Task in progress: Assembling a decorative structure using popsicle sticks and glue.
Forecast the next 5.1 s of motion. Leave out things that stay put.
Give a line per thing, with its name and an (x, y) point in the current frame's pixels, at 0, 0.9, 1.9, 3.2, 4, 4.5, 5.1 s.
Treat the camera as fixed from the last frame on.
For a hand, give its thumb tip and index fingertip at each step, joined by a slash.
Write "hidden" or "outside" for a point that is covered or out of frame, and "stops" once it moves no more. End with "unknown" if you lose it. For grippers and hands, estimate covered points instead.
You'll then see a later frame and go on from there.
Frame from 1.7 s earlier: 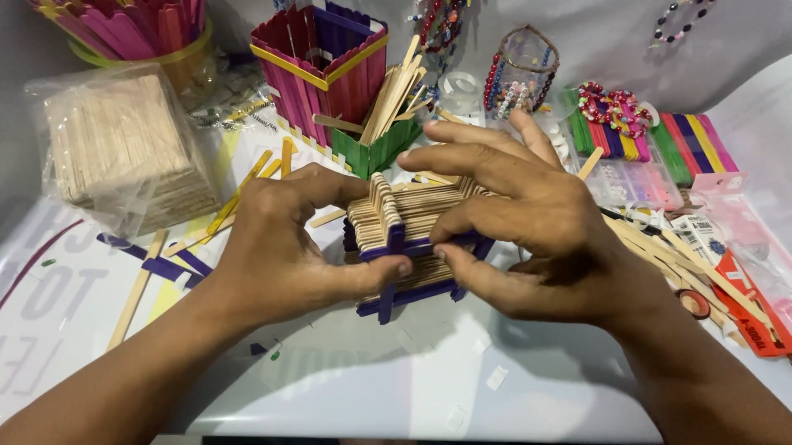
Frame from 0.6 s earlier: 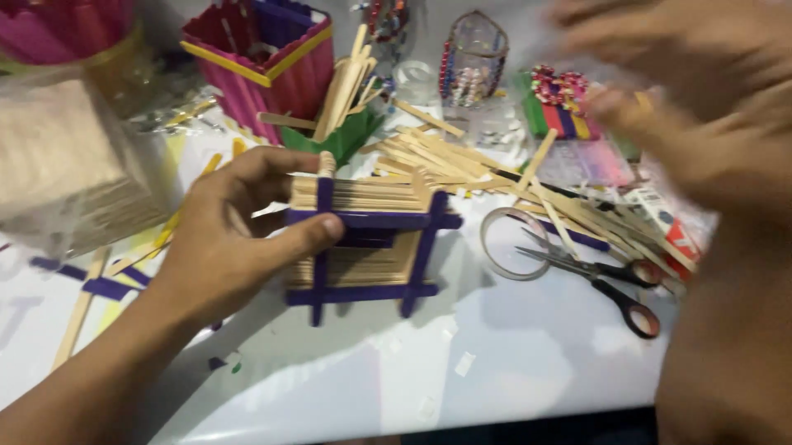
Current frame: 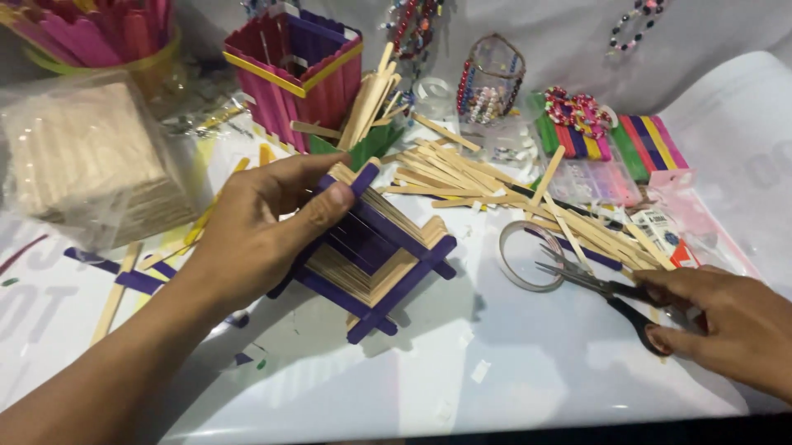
purple and natural popsicle stick box: (365, 250) (370, 253) (382, 263) (384, 246) stops
black and orange scissors: (609, 290) (684, 241) (656, 197) (710, 278) outside outside (788, 276)
thin roll of tape: (532, 256) (622, 247) (623, 233) (716, 356) (662, 302) (684, 329) (699, 349)
left hand: (347, 193)/(355, 162) (370, 226)/(366, 172) (377, 228)/(379, 190) (679, 283)/(673, 282) (653, 247)/(654, 250) (611, 247)/(611, 252) (678, 293)/(686, 284)
right hand: (652, 331)/(638, 278) (734, 280)/(644, 265) (702, 252)/(690, 145) (734, 371)/(752, 218) outside outside (689, 307)/(710, 278)

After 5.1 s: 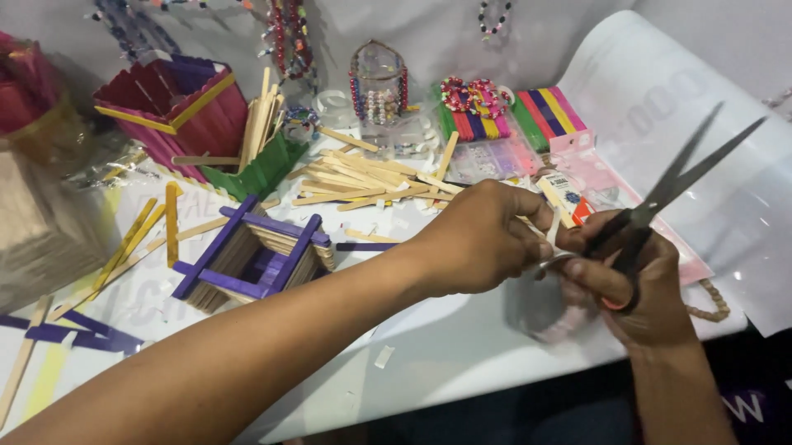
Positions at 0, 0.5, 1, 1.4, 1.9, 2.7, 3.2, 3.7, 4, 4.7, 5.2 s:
purple and natural popsicle stick box: (254, 260) (254, 260) (254, 260) (269, 267) (296, 271) (293, 226) (277, 221) (201, 174) (217, 182) (212, 176) (220, 182)
black and orange scissors: (641, 220) (649, 250) (555, 208) (496, 144) (424, 129) (379, 226) (402, 203) (364, 219) (367, 223) (385, 223) (357, 230)
thin roll of tape: (557, 303) (521, 305) (485, 248) (407, 233) stops
left hand: (542, 254)/(541, 245) (533, 262)/(542, 270) (262, 167)/(236, 162) (250, 229)/(257, 212) (284, 230)/(286, 198) (306, 253)/(273, 190) (270, 217)/(234, 159) (217, 196)/(144, 132) (237, 204)/(165, 144) (239, 202)/(161, 145) (219, 179)/(162, 131)
right hand: (569, 266)/(584, 235) (580, 279)/(606, 250) (538, 255)/(532, 182) (484, 219)/(452, 119) (391, 215)/(394, 182) (346, 258)/(353, 200) (379, 271)/(396, 198) (369, 272)/(382, 211) (370, 280)/(377, 218) (380, 245)/(419, 231) (378, 291)/(377, 292)

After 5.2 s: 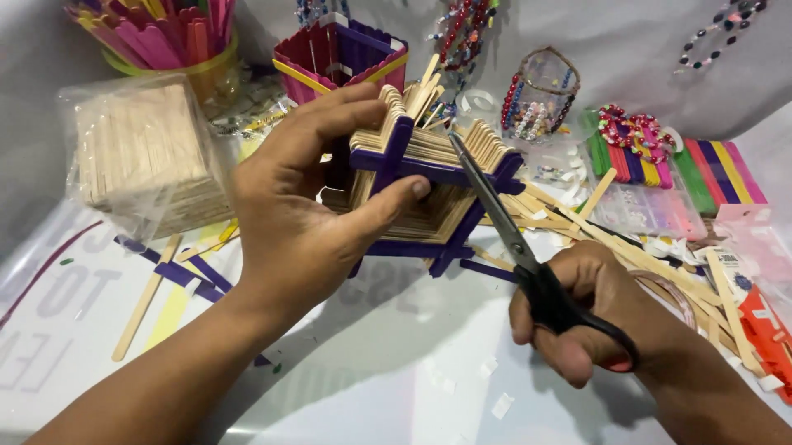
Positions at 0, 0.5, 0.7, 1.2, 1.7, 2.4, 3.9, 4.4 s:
purple and natural popsicle stick box: (421, 185) (432, 211) (425, 210) (433, 199) (485, 227) (493, 237) (497, 207) (502, 203)
black and orange scissors: (530, 269) (689, 191) (635, 170) (593, 194) (640, 169) (627, 172) (625, 178) (632, 172)
left hand: (420, 181)/(381, 114) (426, 192)/(403, 130) (423, 184)/(404, 133) (411, 169)/(374, 131) (437, 220)/(422, 166) (469, 264)/(466, 196) (469, 292)/(445, 173) (466, 308)/(479, 235)
right hand: (575, 362)/(521, 340) (635, 270)/(550, 211) (586, 226)/(568, 224) (520, 276)/(530, 180) (577, 246)/(547, 171) (566, 236)/(532, 176) (547, 249)/(541, 198) (550, 241)/(554, 199)

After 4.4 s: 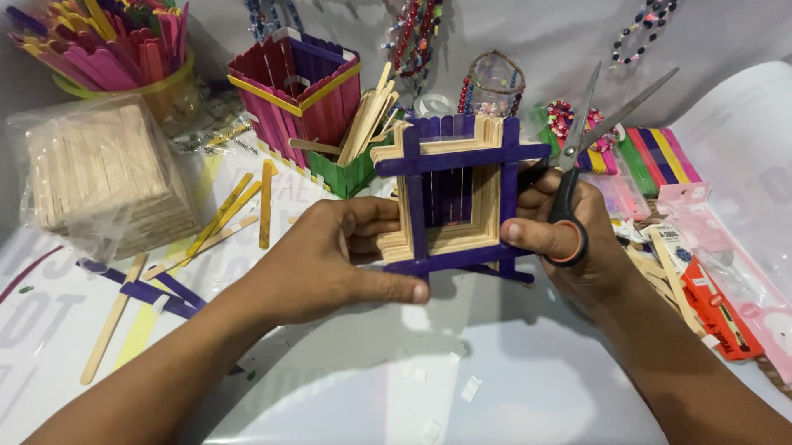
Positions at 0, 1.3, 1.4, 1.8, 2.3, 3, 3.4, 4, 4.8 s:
purple and natural popsicle stick box: (455, 198) (460, 187) (460, 189) (463, 190) (422, 192) (422, 189) (389, 157) (380, 164) (355, 222)
black and orange scissors: (569, 161) (571, 159) (574, 158) (574, 158) (564, 162) (557, 164) (543, 182) (477, 275) (459, 281)
left hand: (425, 298)/(437, 230) (408, 236)/(397, 229) (404, 236)/(399, 230) (413, 235)/(362, 137) (401, 225)/(397, 178) (397, 226)/(394, 173) (346, 188)/(357, 137) (339, 150)/(356, 171) (323, 210)/(329, 169)
right hand: (503, 230)/(505, 191) (505, 222)/(561, 194) (503, 224)/(556, 199) (512, 226)/(553, 193) (501, 244)/(511, 188) (489, 245)/(533, 200) (523, 240)/(502, 190) (526, 307)/(532, 277) (523, 201)/(518, 186)

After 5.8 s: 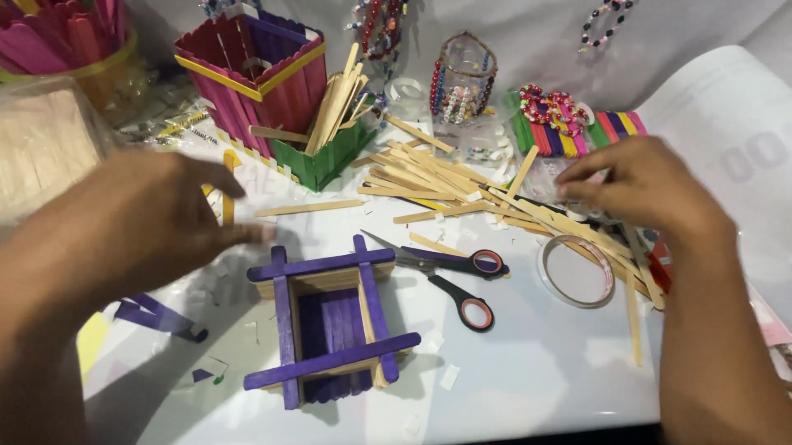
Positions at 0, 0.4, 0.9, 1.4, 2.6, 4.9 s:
purple and natural popsicle stick box: (329, 324) (344, 323) (382, 292) (398, 289) stops
dark pencil: (575, 218) (540, 204) (556, 174) (532, 174) (448, 211) (412, 234)
left hand: (278, 238)/(215, 250) (302, 295)/(281, 280) (337, 270)/(319, 242) (355, 260)/(349, 224) (347, 251)/(343, 211) (327, 208)/(311, 201)
right hand: (560, 192)/(558, 184) (535, 205)/(520, 192) (544, 192)/(548, 179) (555, 157)/(549, 153) (468, 192)/(467, 192) (558, 306)/(571, 317)

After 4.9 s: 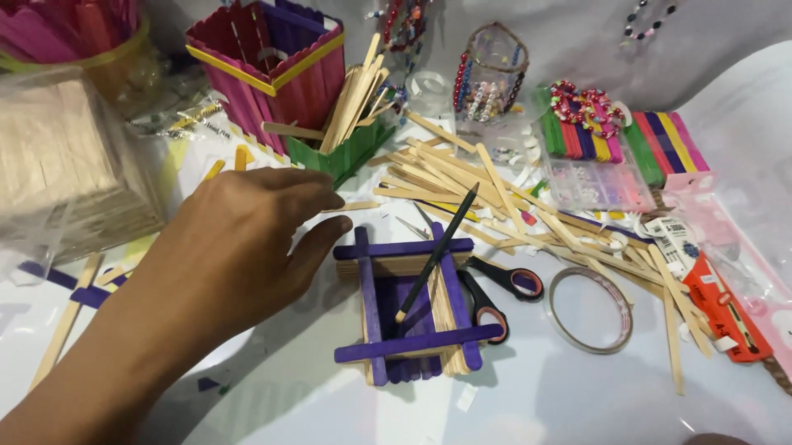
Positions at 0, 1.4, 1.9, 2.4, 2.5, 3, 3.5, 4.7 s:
dark pencil: (437, 253) (469, 215) (460, 216) stops
left hand: (346, 223)/(329, 214) (427, 319)/(445, 272) (425, 320)/(442, 264) (424, 323)/(443, 260) (423, 322)/(441, 260) (399, 267)/(407, 221) (423, 321)/(441, 261) (417, 317)/(443, 262)
right hand: (620, 373)/(632, 385) (456, 238)/(448, 214) (447, 245)/(460, 243) (456, 240)/(448, 235) (454, 242)/(454, 241) (453, 240)/(451, 241) (456, 241)/(443, 227) (456, 242)/(444, 230)

